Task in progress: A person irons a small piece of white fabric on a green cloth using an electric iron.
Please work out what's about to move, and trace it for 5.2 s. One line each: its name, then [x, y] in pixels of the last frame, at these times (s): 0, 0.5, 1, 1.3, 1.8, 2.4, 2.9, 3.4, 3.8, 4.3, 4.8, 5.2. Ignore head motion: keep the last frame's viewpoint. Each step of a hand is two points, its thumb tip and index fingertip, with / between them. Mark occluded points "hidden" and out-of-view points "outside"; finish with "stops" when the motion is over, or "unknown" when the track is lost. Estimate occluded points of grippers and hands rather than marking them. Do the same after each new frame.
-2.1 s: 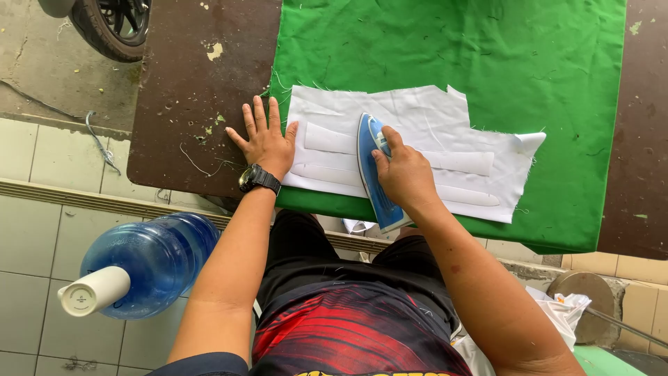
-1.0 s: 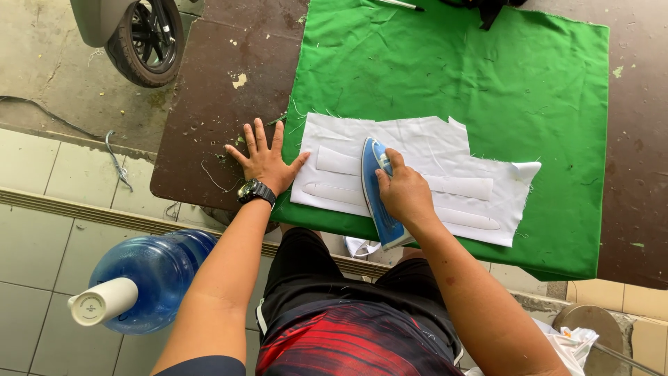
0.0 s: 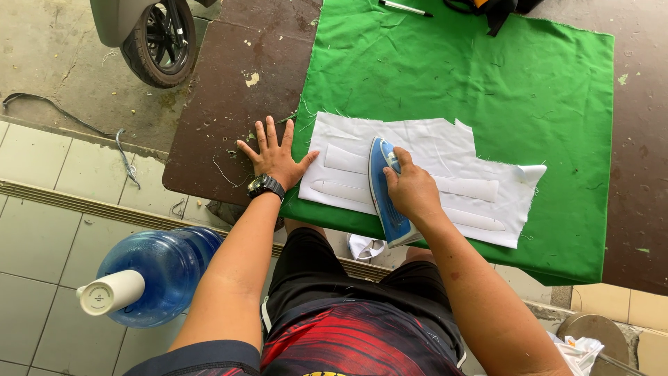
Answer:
blue and white electric iron: [392, 195] [392, 204] [360, 190] [345, 183] [344, 184] [338, 184] [342, 197] [331, 179] [342, 199] [331, 183] [338, 198] [329, 179]
right hand: [389, 169]/[398, 151] [390, 181]/[399, 163] [355, 166]/[363, 145] [338, 156]/[348, 138] [335, 156]/[344, 139] [330, 158]/[340, 137] [337, 173]/[346, 155] [326, 152]/[336, 135] [337, 172]/[346, 155] [325, 157]/[336, 139] [334, 174]/[344, 156] [324, 154]/[336, 137]

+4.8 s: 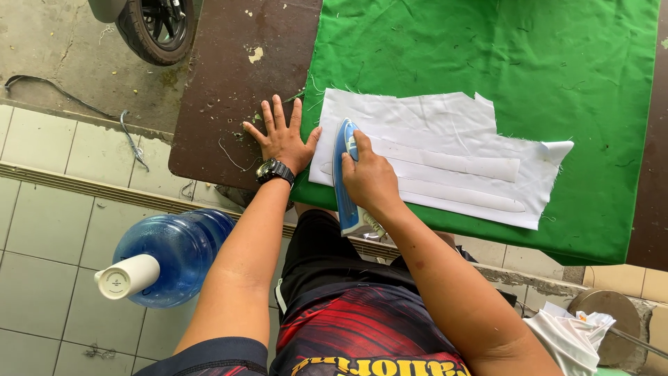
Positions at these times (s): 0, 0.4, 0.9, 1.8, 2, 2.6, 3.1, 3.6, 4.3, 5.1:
blue and white electric iron: [353, 181] [343, 161] [355, 182] [341, 160] [342, 160] [377, 179] [384, 171] [386, 162] stops
right hand: [348, 155]/[358, 135] [337, 134]/[349, 115] [351, 158]/[361, 138] [336, 131]/[347, 112] [337, 132]/[347, 112] [376, 154]/[388, 134] [385, 143]/[397, 124] [386, 132]/[398, 114] stops

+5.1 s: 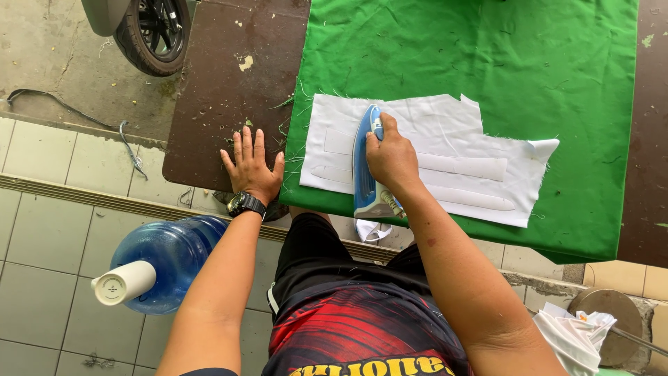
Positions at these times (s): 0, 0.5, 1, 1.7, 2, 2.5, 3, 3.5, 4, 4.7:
blue and white electric iron: [374, 165] [372, 164] [356, 171] [324, 162] [318, 160] [320, 161] [322, 160] stops
right hand: [373, 136]/[385, 118] [372, 136]/[385, 117] [354, 145]/[365, 127] [322, 134]/[334, 117] [315, 129]/[330, 113] stops

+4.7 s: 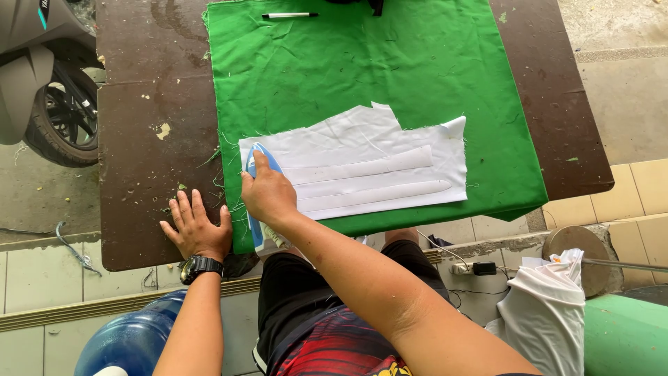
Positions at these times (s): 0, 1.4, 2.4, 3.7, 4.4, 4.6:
blue and white electric iron: [266, 200] [258, 205] [264, 218] [265, 216] [297, 229] [285, 228]
right hand: [246, 174]/[257, 155] [239, 180]/[250, 158] [242, 198]/[246, 176] [245, 208]/[232, 186] [285, 224]/[271, 200] [270, 222]/[259, 198]

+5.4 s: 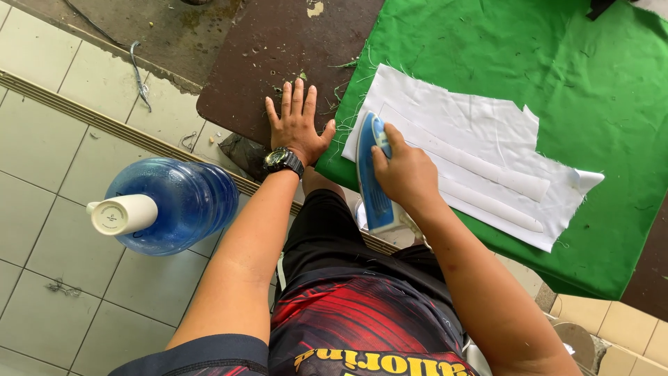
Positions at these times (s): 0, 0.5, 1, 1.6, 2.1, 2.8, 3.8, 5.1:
blue and white electric iron: [379, 174] [372, 157] [372, 156] [408, 189] [411, 159] [462, 182] [472, 179] [513, 213]
left hand: [332, 122]/[313, 88] [332, 122]/[312, 88] [331, 122]/[312, 88] [330, 123]/[313, 88] [328, 119]/[311, 88] [420, 155]/[416, 120] [416, 157]/[416, 133] [419, 158]/[416, 136]
right hand: [377, 151]/[389, 128] [372, 126]/[385, 105] [372, 125]/[386, 105] [410, 165]/[423, 145] [414, 126]/[428, 109] [470, 155]/[482, 138] [480, 150]/[493, 136] [530, 183]/[537, 204]

